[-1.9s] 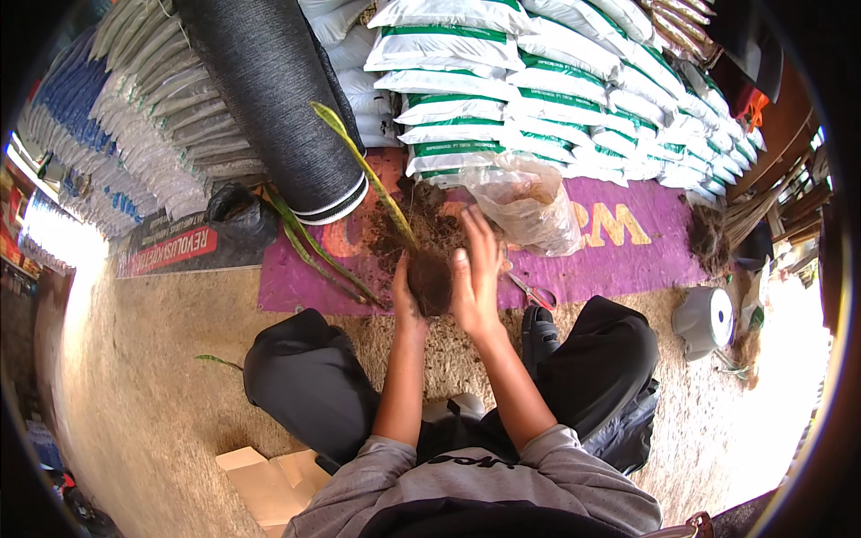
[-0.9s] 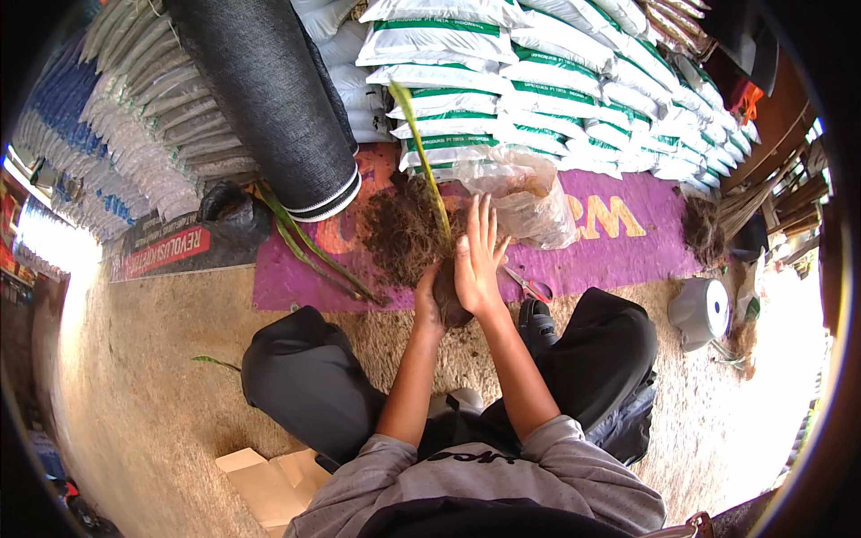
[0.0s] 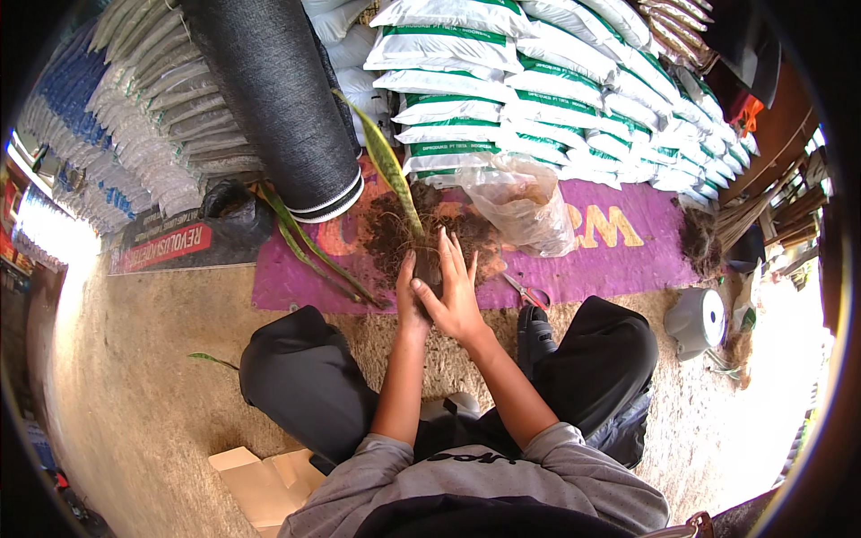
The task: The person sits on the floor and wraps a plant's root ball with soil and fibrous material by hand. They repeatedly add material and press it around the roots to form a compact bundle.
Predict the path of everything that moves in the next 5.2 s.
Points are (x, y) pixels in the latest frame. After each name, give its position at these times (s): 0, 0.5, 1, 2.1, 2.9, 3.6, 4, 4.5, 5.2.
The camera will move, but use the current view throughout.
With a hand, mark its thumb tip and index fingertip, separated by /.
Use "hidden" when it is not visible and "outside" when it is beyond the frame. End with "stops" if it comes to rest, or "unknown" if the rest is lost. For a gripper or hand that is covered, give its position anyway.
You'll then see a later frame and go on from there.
snake plant with soil root ball: (426, 269) (427, 275) (422, 272) (413, 275) (439, 266) (455, 264) (438, 267) (436, 268) (434, 260)
left hand: (406, 254)/(429, 244) (399, 257)/(416, 245) (395, 260)/(419, 250) (376, 264)/(409, 244) (402, 250)/(428, 239) (399, 256)/(408, 239) (406, 251)/(443, 240) (405, 253)/(432, 243) (391, 252)/(415, 240)
right hand: (413, 283)/(443, 232) (424, 271)/(446, 222) (417, 284)/(420, 252) (398, 304)/(418, 242) (425, 277)/(453, 234) (442, 264)/(459, 237) (425, 274)/(445, 234) stops

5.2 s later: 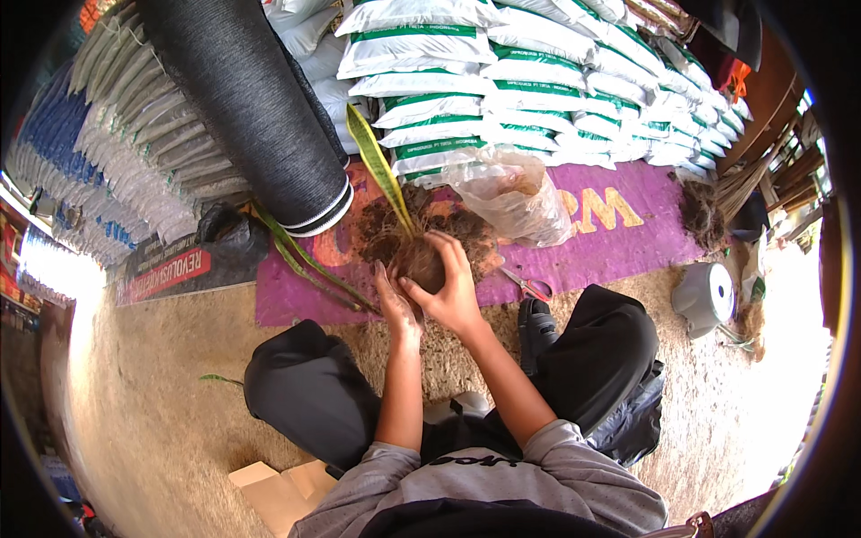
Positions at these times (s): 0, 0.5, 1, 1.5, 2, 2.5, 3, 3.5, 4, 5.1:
snake plant with soil root ball: (420, 266) (413, 275) (429, 263) (417, 273) (392, 282) (375, 287) (377, 294) (381, 292) stops
clump of dark fibrous soil: hidden hidden hidden hidden hidden hidden (425, 254) (426, 229) (447, 246) (445, 228)
left hand: (376, 262)/(401, 247) (382, 268)/(411, 250) (379, 261)/(403, 243) (387, 260)/(413, 247) (372, 270)/(388, 259) (347, 273)/(361, 268) (352, 282)/(365, 275) (354, 280)/(367, 273) (358, 275)/(371, 268) (359, 281)/(375, 273)
right hand: (413, 277)/(430, 238) (403, 291)/(414, 248) (414, 272)/(437, 231) (405, 280)/(439, 225) (393, 286)/(399, 249) (447, 271)/(448, 270) (417, 258)/(430, 248) (428, 234)/(430, 223) (438, 243)/(439, 242) (443, 230)/(449, 221)

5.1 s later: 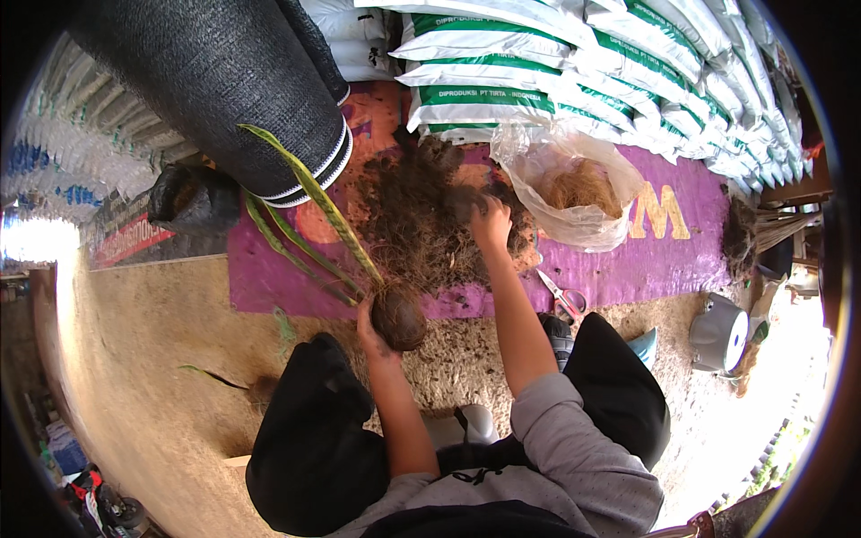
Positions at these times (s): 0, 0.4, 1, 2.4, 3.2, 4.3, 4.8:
snake plant with soil root ball: (397, 313) (398, 316) (413, 309) (448, 377) (462, 398) (462, 371) (479, 393)
clump of dark fibrous soil: (476, 204) (458, 201) (500, 179) hidden hidden hidden hidden
left hand: (360, 295)/(381, 281) (365, 298)/(382, 281) (362, 302)/(385, 280) (392, 331)/(423, 305) (437, 371)/(452, 321) (464, 377)/(456, 320) (487, 407)/(462, 330)
right hand: (473, 208)/(483, 194) (450, 218)/(472, 188) (509, 174)/(513, 168) (447, 428)/(467, 382) (495, 427)/(508, 379) (610, 427)/(642, 345) (538, 370)/(519, 280)

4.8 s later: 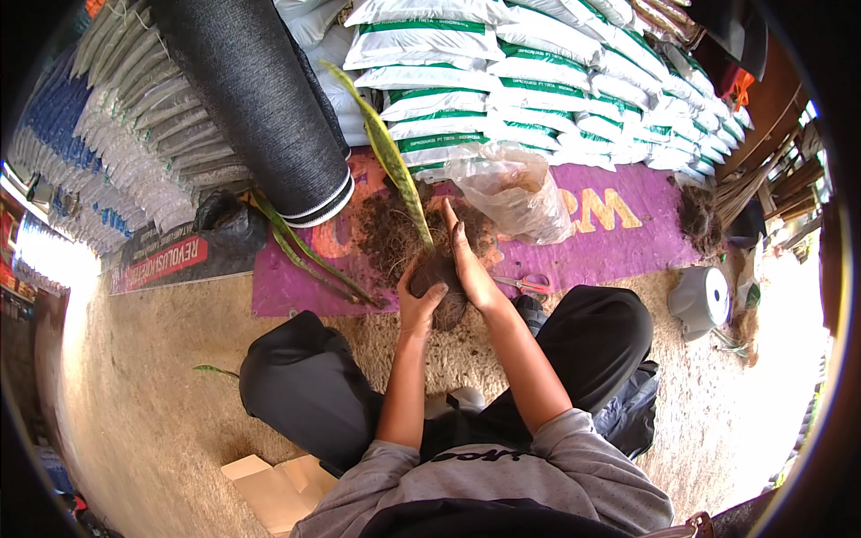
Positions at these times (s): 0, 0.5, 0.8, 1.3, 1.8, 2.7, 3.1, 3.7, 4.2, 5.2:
snake plant with soil root ball: (439, 280) (427, 279) (434, 259) (432, 266) (423, 276) (434, 267) (429, 272) (421, 274) (454, 264) (443, 258)
left hand: (443, 281)/(424, 248) (400, 261)/(416, 239) (378, 259)/(405, 236) (382, 262)/(414, 241) (379, 269)/(415, 249) (385, 262)/(415, 243) (386, 266)/(418, 251) (379, 265)/(408, 251) (383, 252)/(404, 234) (399, 256)/(415, 233)
right hand: (459, 224)/(449, 201) (470, 245)/(468, 212) (415, 279)/(444, 227) (416, 285)/(445, 232) (405, 297)/(426, 251) (418, 280)/(451, 228) (415, 289)/(436, 241) (408, 289)/(429, 252) (453, 255)/(469, 217) (432, 265)/(455, 233)

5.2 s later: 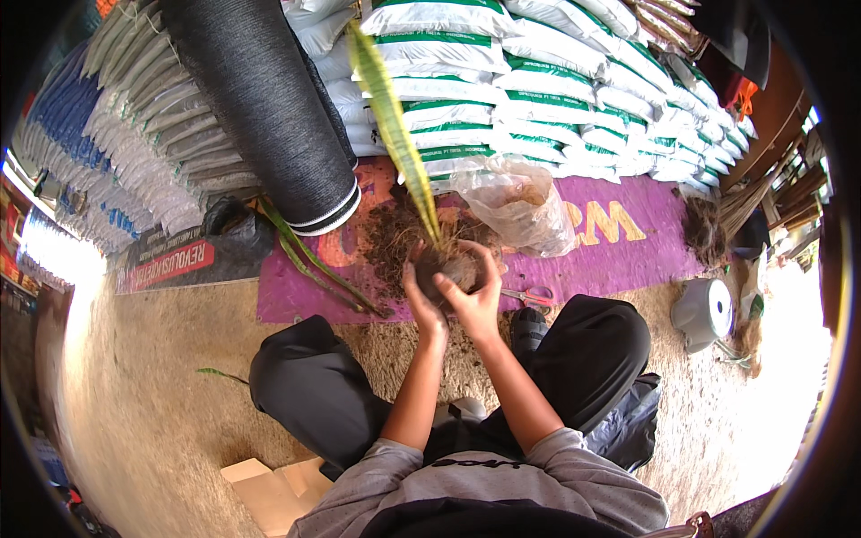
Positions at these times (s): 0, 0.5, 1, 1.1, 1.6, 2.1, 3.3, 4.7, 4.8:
snake plant with soil root ball: (447, 270) (438, 277) (435, 286) (436, 284) (441, 279) (431, 272) (426, 282) (454, 272) (456, 275)
left hand: (404, 267)/(420, 245) (404, 266)/(433, 254) (404, 271)/(433, 259) (408, 272)/(435, 261) (412, 263)/(437, 253) (387, 268)/(423, 253) (400, 264)/(423, 259) (389, 269)/(413, 253) (390, 269)/(411, 253)
right hand: (436, 277)/(459, 246) (448, 269)/(456, 243) (428, 290)/(433, 263) (429, 288)/(434, 256) (449, 266)/(452, 236) (418, 294)/(438, 244) (429, 288)/(434, 259) (434, 282)/(459, 245) (437, 281)/(462, 245)

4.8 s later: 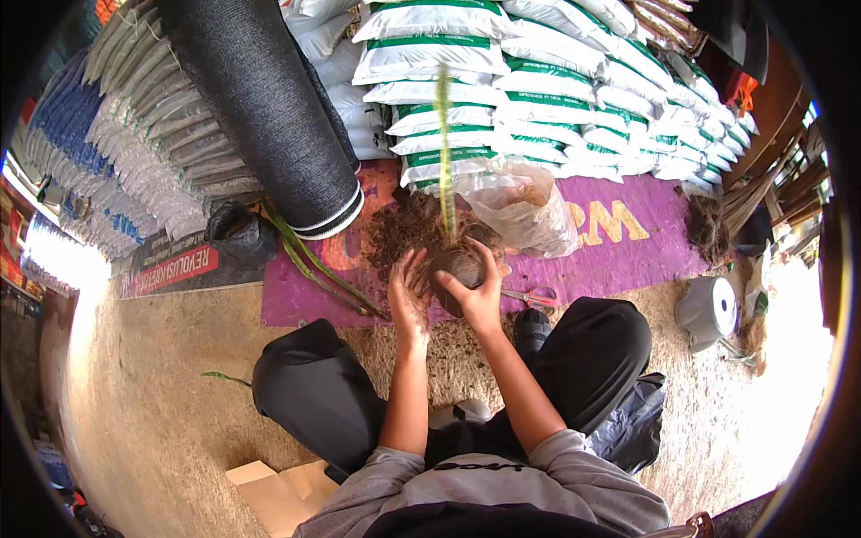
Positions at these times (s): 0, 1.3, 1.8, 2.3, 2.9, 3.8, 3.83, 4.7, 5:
snake plant with soil root ball: (455, 272) (437, 277) (423, 275) (434, 277) (437, 272) (437, 282) (437, 282) (421, 279) (427, 285)
left hand: (389, 268)/(410, 252) (396, 262)/(428, 247) (387, 270)/(418, 253) (387, 268)/(432, 240) (407, 271)/(423, 258) (392, 273)/(415, 257) (394, 273)/(417, 257) (386, 271)/(415, 257) (398, 271)/(422, 263)
right hand: (436, 279)/(461, 242) (427, 289)/(447, 243) (416, 289)/(441, 241) (425, 284)/(452, 234) (424, 281)/(448, 242) (433, 276)/(443, 254) (432, 276)/(442, 254) (416, 294)/(424, 250) (407, 300)/(416, 262)

